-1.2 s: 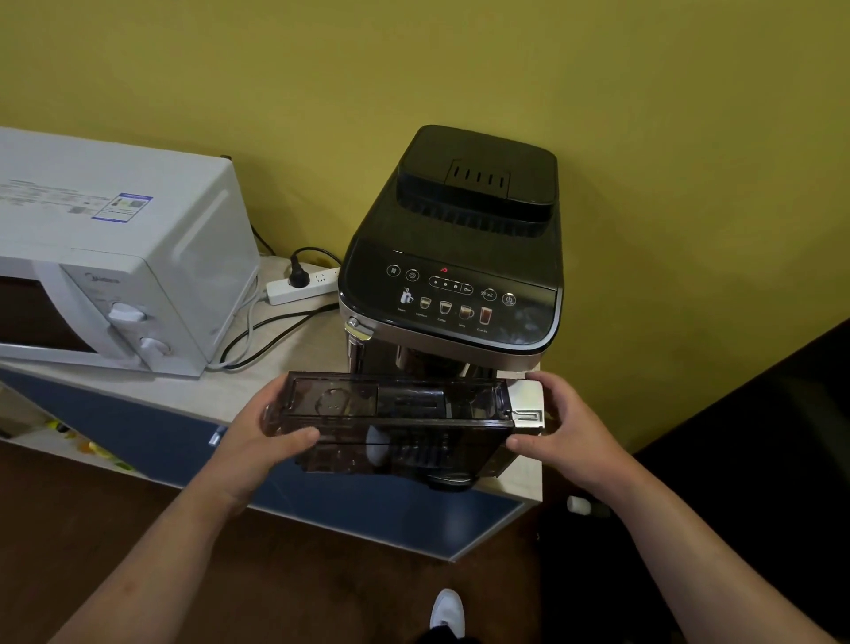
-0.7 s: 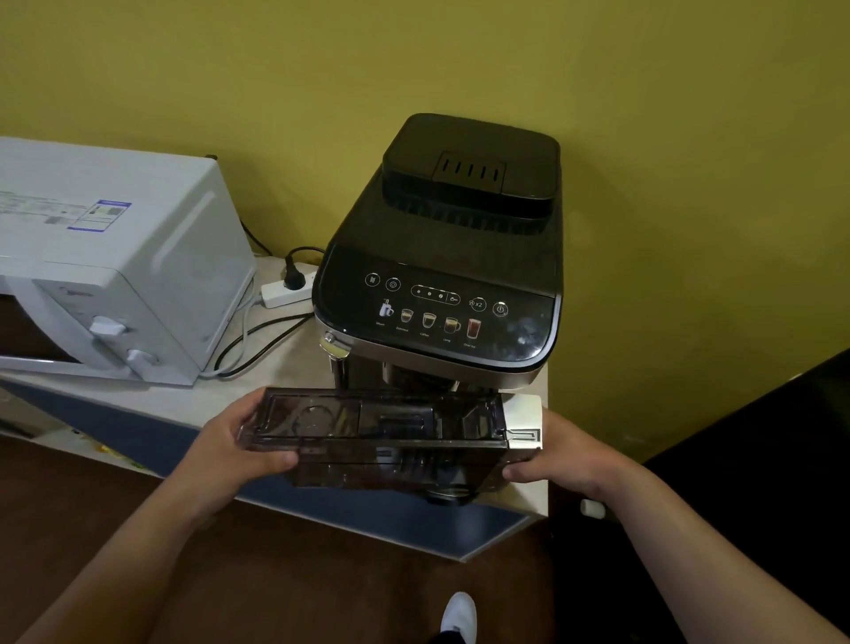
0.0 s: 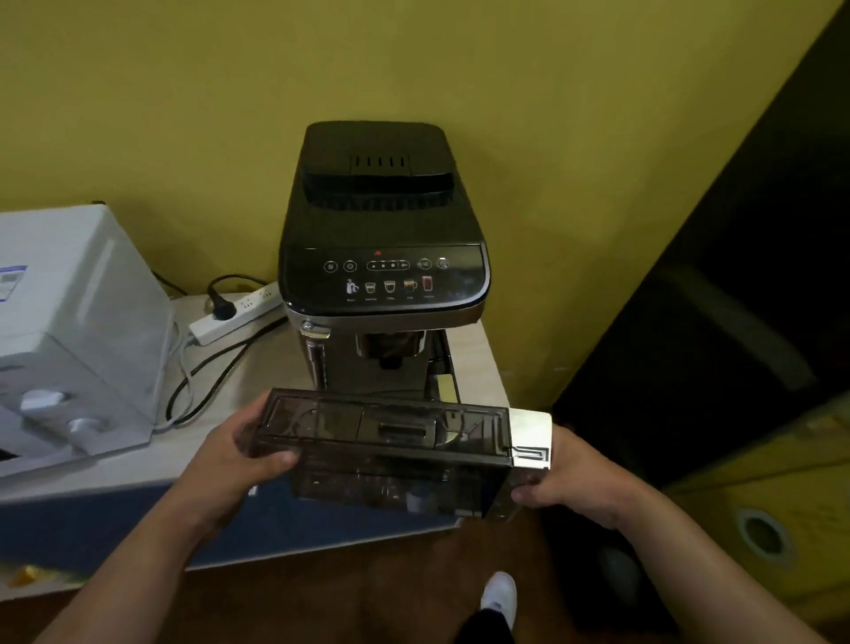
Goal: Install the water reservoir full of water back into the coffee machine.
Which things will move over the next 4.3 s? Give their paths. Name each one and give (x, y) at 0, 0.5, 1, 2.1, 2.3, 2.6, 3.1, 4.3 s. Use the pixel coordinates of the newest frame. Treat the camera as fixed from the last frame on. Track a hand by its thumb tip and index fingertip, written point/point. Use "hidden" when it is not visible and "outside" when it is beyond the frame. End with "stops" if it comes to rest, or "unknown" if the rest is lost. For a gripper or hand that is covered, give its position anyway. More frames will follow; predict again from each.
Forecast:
transparent water reservoir with silver end: (402, 450) (485, 501) (560, 526) (502, 464) (499, 457) (496, 453) (508, 450) (483, 407)
left hand: (306, 468)/(306, 404) (380, 454)/(381, 439) (561, 494)/(547, 409) (502, 433)/(513, 382) (498, 428)/(512, 377) (496, 423)/(510, 374) (510, 429)/(523, 378) (476, 397)/(475, 355)
right hand: (511, 506)/(492, 431) (582, 640)/(593, 538) outside/(626, 588) (480, 559)/(537, 535) (478, 547)/(533, 523) (475, 544)/(530, 516) (486, 550)/(542, 522) (459, 485)/(505, 456)

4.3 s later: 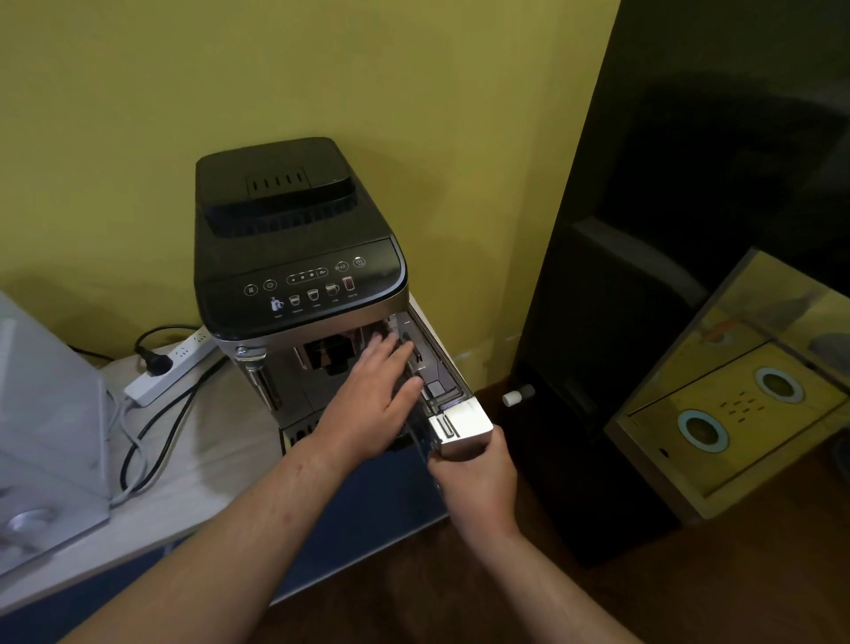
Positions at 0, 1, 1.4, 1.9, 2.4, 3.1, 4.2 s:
transparent water reservoir with silver end: (428, 382) (418, 379) (410, 361) (407, 363) (403, 360) (395, 351) (390, 335)
left hand: (418, 375)/(410, 339) (235, 316)/(222, 283) (234, 318)/(220, 288) (241, 320)/(213, 284) (239, 319)/(217, 284) (239, 322)/(212, 288) (241, 322)/(206, 293)
right hand: (423, 458)/(457, 420) (408, 446)/(441, 414) (399, 418)/(431, 393) (412, 413)/(417, 387) (406, 399)/(411, 376) (390, 361)/(400, 350) (379, 340)/(384, 327)

